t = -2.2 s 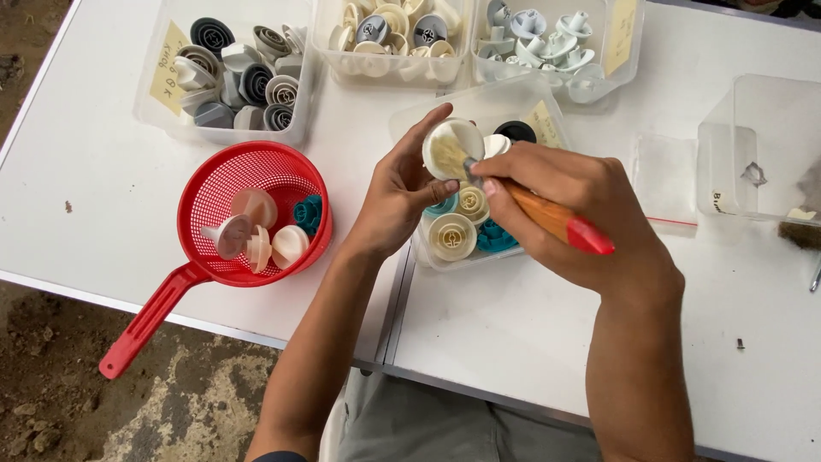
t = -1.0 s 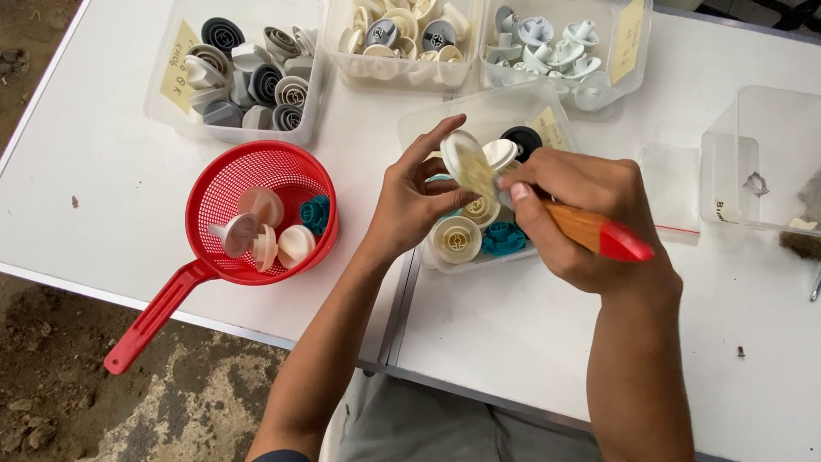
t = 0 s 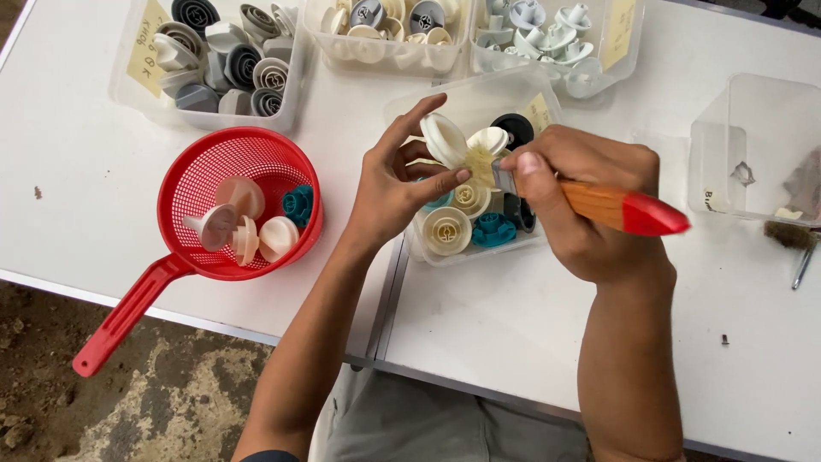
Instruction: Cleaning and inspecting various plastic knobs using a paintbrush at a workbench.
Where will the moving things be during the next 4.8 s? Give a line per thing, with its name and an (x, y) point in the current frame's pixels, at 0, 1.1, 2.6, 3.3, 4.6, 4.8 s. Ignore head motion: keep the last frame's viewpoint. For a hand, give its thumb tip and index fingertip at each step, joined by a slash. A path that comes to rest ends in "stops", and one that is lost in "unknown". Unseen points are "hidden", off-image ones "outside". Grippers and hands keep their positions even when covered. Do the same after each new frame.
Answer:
wooden paintbrush with red tip: (567, 195) (532, 202) (619, 159) (582, 168) (513, 184) (538, 192)
white round plastic knob: (444, 140) (400, 124) (450, 160) (435, 140) (445, 135) (450, 140)
left hand: (468, 176)/(444, 98) (376, 118)/(422, 100) (448, 193)/(463, 121) (468, 169)/(437, 98) (457, 174)/(439, 107) (453, 183)/(445, 107)
right hand: (531, 153)/(509, 172) (494, 175)/(468, 166) (597, 109)/(558, 119) (548, 129)/(517, 138) (476, 160)/(460, 155) (510, 155)/(484, 165)

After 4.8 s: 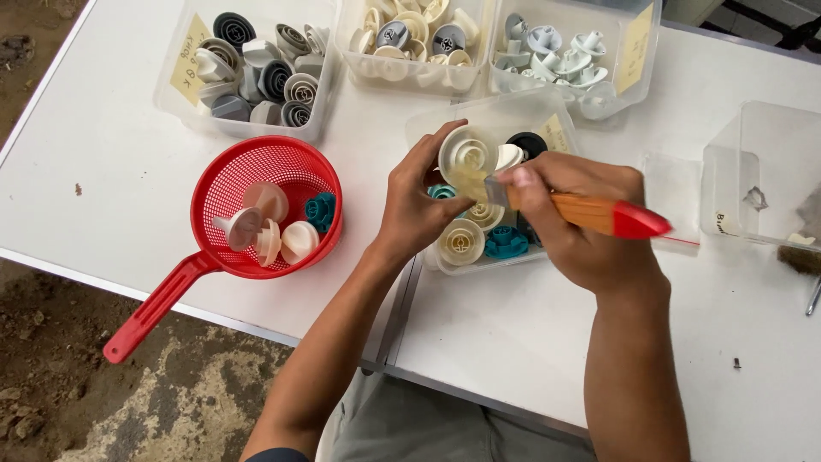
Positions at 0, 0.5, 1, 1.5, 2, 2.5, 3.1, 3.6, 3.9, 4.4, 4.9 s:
wooden paintbrush with red tip: (552, 205) (554, 192) (583, 196) (582, 193) (550, 197) (563, 197) (609, 184) (592, 181) (530, 196) (622, 160) (574, 180)
white round plastic knob: (468, 155) (470, 161) (468, 157) (469, 158) (467, 157) (464, 156) (452, 147) (463, 153) (463, 153) (508, 188) (514, 208)
left hand: (469, 195)/(465, 124) (485, 192)/(469, 128) (483, 191)/(465, 124) (488, 188)/(467, 122) (488, 189)/(465, 123) (484, 188)/(461, 123) (474, 180)/(448, 115) (482, 183)/(461, 121) (461, 198)/(462, 124) (489, 221)/(513, 153) (313, 191)/(329, 177)
right hand: (526, 170)/(501, 178) (535, 156)/(559, 206) (559, 156)/(528, 174) (550, 161)/(529, 153) (517, 177)/(504, 168) (533, 170)/(543, 207) (582, 144)/(551, 159) (565, 148)/(540, 156) (499, 180)/(500, 204) (603, 121)/(585, 142) (543, 151)/(537, 166)

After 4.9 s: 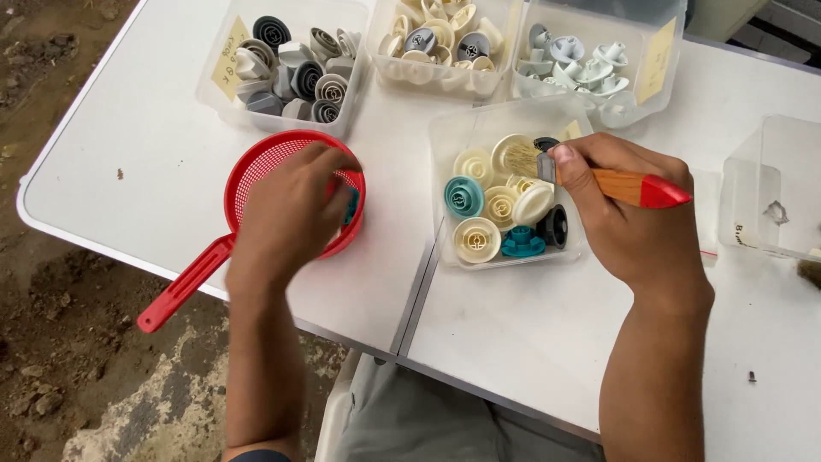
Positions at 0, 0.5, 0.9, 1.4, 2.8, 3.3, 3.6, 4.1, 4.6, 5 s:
wooden paintbrush with red tip: (593, 180) (569, 188) (575, 187) (576, 189) (577, 189) (597, 183) (595, 155) (559, 139) (539, 141) (574, 206)
teal plastic knob: (351, 205) (351, 205) (351, 205) (351, 205) (341, 186) (376, 147) (458, 147) (510, 155) (486, 158) (470, 155)
off-white round plastic knob: (332, 225) (332, 225) hidden hidden hidden (322, 178) (426, 185) (466, 181) (447, 184) (430, 177)
left hand: (341, 183)/(356, 172) (325, 215)/(318, 186) (313, 198)/(308, 192) (330, 192)/(320, 189) (326, 202)/(321, 179) (361, 177)/(347, 153) (443, 171)/(443, 151) (481, 166)/(488, 153) (470, 173)/(476, 138) (453, 170)/(448, 137)
right hand: (564, 150)/(557, 166) (539, 165)/(534, 174) (547, 162)/(540, 171) (547, 165)/(540, 172) (543, 169)/(538, 183) (562, 157)/(551, 169) (562, 156)/(550, 118) (515, 166)/(525, 144) (500, 167)/(509, 138) (577, 202)/(564, 175)

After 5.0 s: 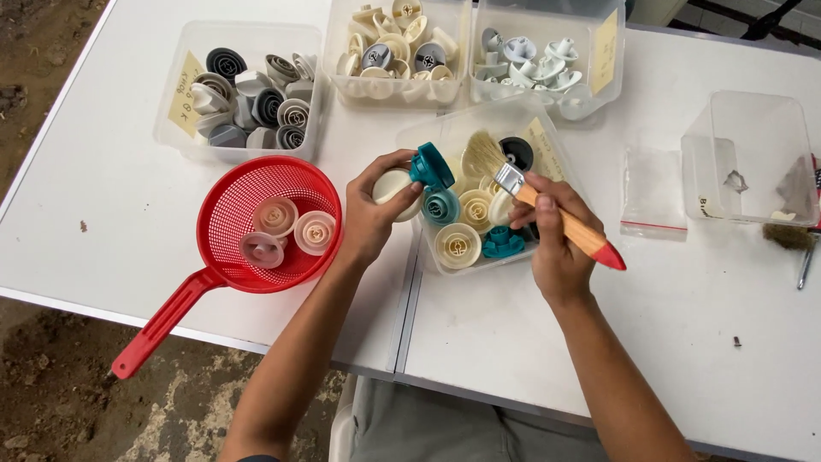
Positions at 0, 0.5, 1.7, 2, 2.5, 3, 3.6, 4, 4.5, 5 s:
wooden paintbrush with red tip: (541, 203) (514, 258) (511, 255) (523, 270) (521, 266) (507, 264) (513, 274) (511, 277) (518, 297) (521, 292)
teal plastic knob: (431, 168) (438, 184) (443, 189) (442, 190) (446, 191) (445, 191) (445, 199) stops
off-white round plastic knob: (396, 194) (401, 202) (407, 209) stops
left hand: (421, 182)/(411, 150) (437, 204)/(425, 169) (440, 206)/(438, 182) (427, 199)/(427, 180) (436, 202)/(439, 183) (435, 202)/(437, 185) (439, 207)/(438, 190) stops
right hand: (543, 199)/(527, 174) (491, 243)/(486, 232) (496, 247)/(491, 228) (512, 249)/(498, 237) (513, 256)/(501, 236) (491, 249)/(478, 232) (504, 266)/(492, 243) (502, 271)/(492, 248) (507, 274)/(483, 271) (519, 280)/(501, 258)

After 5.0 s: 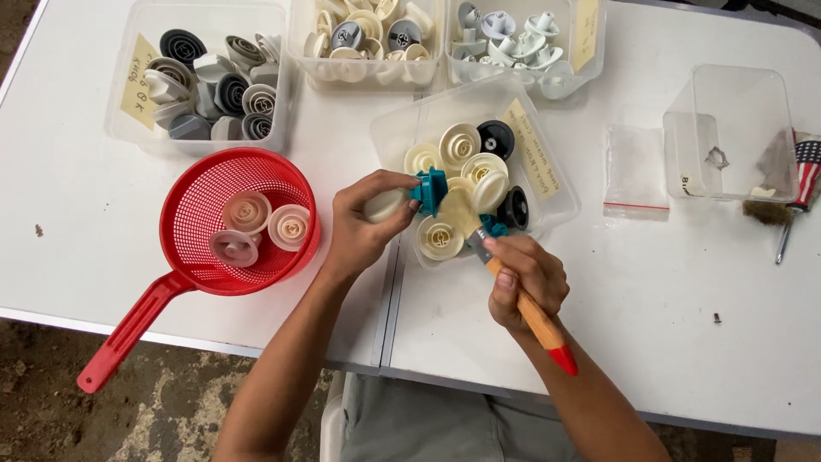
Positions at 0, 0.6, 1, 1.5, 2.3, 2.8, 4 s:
wooden paintbrush with red tip: (507, 282) (506, 287) (503, 282) (521, 294) (476, 254) (491, 256) (498, 247)
teal plastic knob: (430, 191) (432, 191) (431, 190) (424, 183) (441, 224) (452, 219) (429, 199)
off-white round plastic knob: (387, 204) (387, 203) (389, 203) (387, 207) (398, 231) (407, 227) (387, 207)
left hand: (420, 202)/(421, 183) (423, 202)/(424, 185) (421, 201)/(423, 184) (404, 187)/(411, 172) (425, 219)/(440, 203) (441, 233)/(440, 200) (425, 218)/(425, 175)
right hand: (504, 270)/(485, 247) (494, 262)/(473, 255) (488, 253)/(467, 248) (516, 289)/(495, 252) (454, 243)/(445, 232) (473, 236)/(469, 222) (488, 237)/(470, 212)

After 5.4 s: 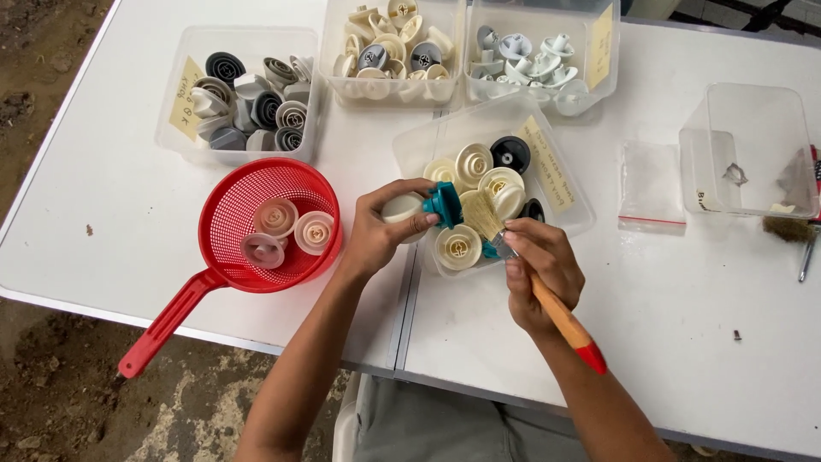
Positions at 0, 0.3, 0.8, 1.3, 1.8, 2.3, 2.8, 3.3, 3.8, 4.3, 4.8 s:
wooden paintbrush with red tip: (530, 278) (506, 273) (520, 274) (518, 271) (524, 277) (518, 277) (510, 283) (504, 273) (512, 275) (509, 279) (518, 281)
right hand: (512, 257)/(505, 238) (484, 250)/(469, 252) (497, 246)/(482, 238) (497, 240)/(484, 239) (508, 255)/(492, 235) (499, 266)/(493, 239) (486, 256)/(476, 247) (475, 254)/(472, 232) (484, 246)/(475, 239) (480, 248)/(472, 245) (495, 250)/(481, 234)

